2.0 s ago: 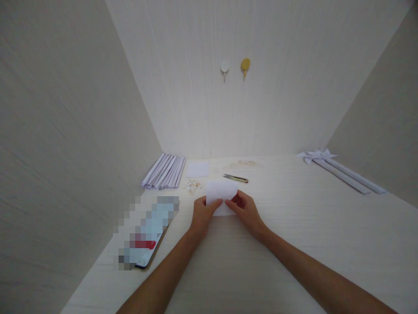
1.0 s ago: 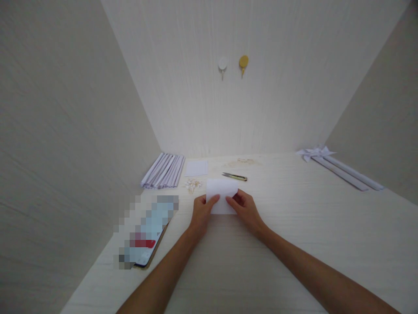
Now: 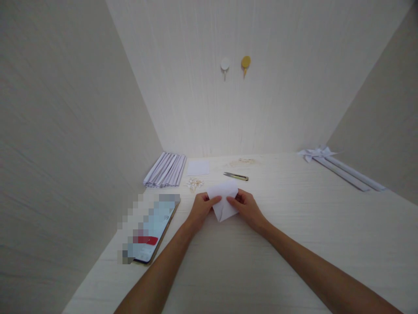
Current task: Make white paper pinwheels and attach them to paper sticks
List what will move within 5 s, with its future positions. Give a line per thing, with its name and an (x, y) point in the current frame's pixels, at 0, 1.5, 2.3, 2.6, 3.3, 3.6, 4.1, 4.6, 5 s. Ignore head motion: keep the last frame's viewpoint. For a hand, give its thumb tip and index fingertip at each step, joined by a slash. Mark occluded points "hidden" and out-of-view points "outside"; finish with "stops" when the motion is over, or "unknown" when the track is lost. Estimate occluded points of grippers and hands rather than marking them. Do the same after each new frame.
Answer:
white paper square folded into a pinwheel: (223, 200) (221, 199) (224, 200) (223, 201) (224, 204) (223, 203) (215, 194) stops
left hand: (223, 197)/(223, 196) (223, 197)/(221, 196) (224, 199)/(222, 199) (224, 202)/(221, 200) (223, 205)/(221, 206) (223, 203)/(220, 205) (215, 193)/(214, 192) (216, 194)/(214, 194) (218, 195)/(216, 195)

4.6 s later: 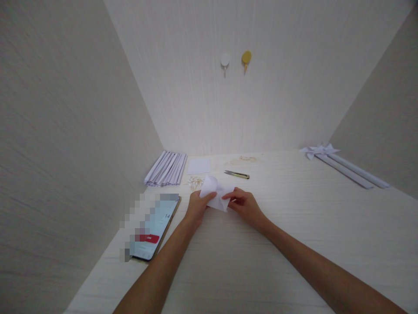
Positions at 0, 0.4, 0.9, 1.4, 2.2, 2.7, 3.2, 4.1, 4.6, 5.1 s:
white paper square folded into a pinwheel: (217, 194) (218, 193) (220, 194) (222, 195) (223, 197) (224, 196) (226, 203) (226, 204) (221, 198) (218, 194)
left hand: (217, 193)/(215, 193) (219, 194)/(217, 194) (222, 195)/(220, 198) (224, 197)/(222, 201) (224, 199)/(221, 203) (225, 197)/(224, 198) (226, 202)/(223, 194) (226, 203)/(222, 193) (220, 197)/(215, 189) (218, 194)/(212, 188)
right hand: (227, 204)/(222, 200) (226, 199)/(225, 201) (227, 196)/(227, 200) (227, 196)/(229, 201) (227, 199)/(229, 202) (229, 197)/(237, 180) (229, 199)/(238, 182) (228, 201)/(235, 184) (232, 198)/(234, 187) (225, 205)/(225, 204)

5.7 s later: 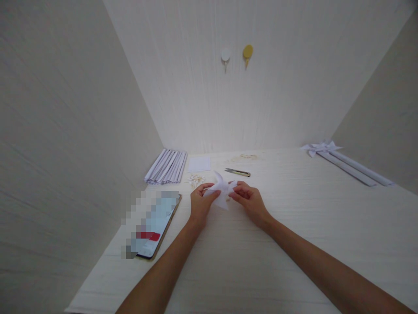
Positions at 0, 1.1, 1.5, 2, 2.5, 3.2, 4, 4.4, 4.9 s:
white paper square folded into a pinwheel: (221, 191) (225, 190) (225, 191) (225, 192) (225, 196) (228, 196) (228, 207) (228, 205) (226, 200)
left hand: (221, 191)/(214, 186) (226, 195)/(219, 188) (226, 195)/(220, 188) (227, 197)/(221, 184) (225, 199)/(215, 181) (228, 197)/(211, 180) (226, 207)/(219, 186) (224, 207)/(219, 188) (223, 203)/(216, 186)
right hand: (229, 194)/(230, 194) (228, 194)/(230, 200) (228, 195)/(230, 200) (228, 195)/(229, 199) (226, 198)/(229, 202) (229, 197)/(239, 177) (229, 207)/(229, 179) (228, 205)/(230, 179) (229, 201)/(232, 179)

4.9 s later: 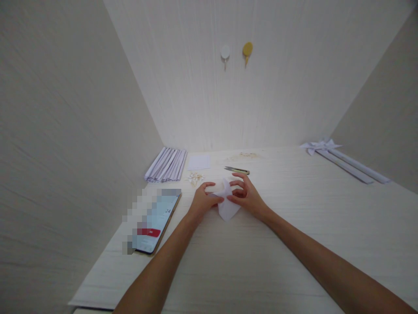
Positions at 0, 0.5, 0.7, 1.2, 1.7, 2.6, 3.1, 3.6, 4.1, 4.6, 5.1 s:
white paper square folded into a pinwheel: (225, 197) (219, 191) (221, 191) (224, 190) stops
left hand: (223, 200)/(216, 184) (216, 191)/(207, 182) (219, 192)/(209, 182) (224, 193)/(213, 184) (225, 194)/(214, 184) (225, 194)/(215, 185) (227, 195)/(214, 183) (226, 196)/(216, 184) (225, 199)/(216, 183) (227, 194)/(214, 181) (228, 194)/(215, 181)
right hand: (229, 198)/(232, 176) (227, 200)/(227, 199) (227, 196)/(227, 198) (228, 191)/(231, 196) (229, 192)/(233, 198) (229, 192)/(232, 197) (229, 192)/(233, 197) (230, 195)/(234, 180) (230, 197)/(232, 184) (229, 194)/(236, 182) (229, 194)/(237, 182)

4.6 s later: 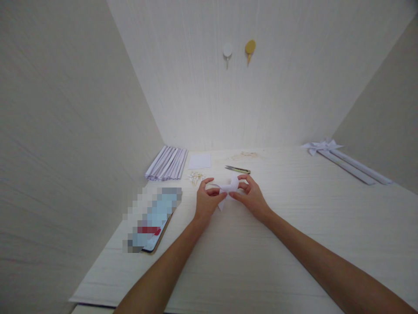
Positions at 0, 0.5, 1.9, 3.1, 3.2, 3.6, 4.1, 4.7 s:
white paper square folded into a pinwheel: (226, 189) (226, 190) (217, 183) (211, 180) (212, 181) (216, 184) (218, 184) (219, 185)
wooden toothpick: hidden hidden (226, 198) hidden hidden (223, 198) (232, 190) (231, 187)
left hand: (227, 193)/(214, 180) (229, 193)/(215, 181) (216, 186)/(206, 176) (212, 182)/(203, 175) (214, 183)/(204, 175) (217, 186)/(208, 178) (219, 188)/(210, 179) (220, 189)/(210, 180)
right hand: (230, 194)/(237, 181) (230, 193)/(238, 181) (236, 184)/(242, 179) (225, 209)/(224, 213) (225, 212)/(220, 217) (227, 204)/(218, 203) (234, 189)/(232, 192) (235, 186)/(232, 188)

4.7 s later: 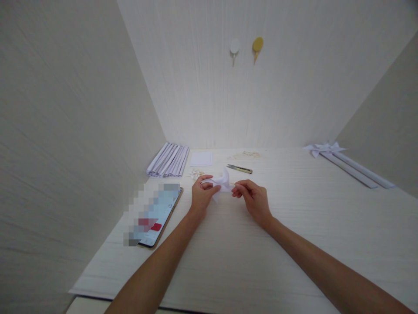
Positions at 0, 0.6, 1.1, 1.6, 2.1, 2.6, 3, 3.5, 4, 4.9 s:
white paper square folded into a pinwheel: (221, 183) (224, 184) (226, 185) (226, 185) (227, 185) (228, 185) (227, 184) (229, 185) stops
left hand: (222, 187)/(212, 177) (225, 189)/(215, 179) (227, 190)/(217, 181) (225, 190)/(216, 180) (224, 189)/(217, 177) (225, 189)/(217, 177) (225, 188)/(218, 177) (227, 190)/(220, 178) (227, 189)/(221, 176) (227, 192)/(218, 173)
right hand: (237, 185)/(234, 187) (234, 187)/(235, 197) (234, 188)/(234, 194) (231, 190)/(234, 197) (231, 190)/(231, 200) (230, 191)/(231, 202) (229, 191)/(230, 204) (230, 192)/(232, 203) (231, 189)/(233, 201) (235, 189)/(236, 200)

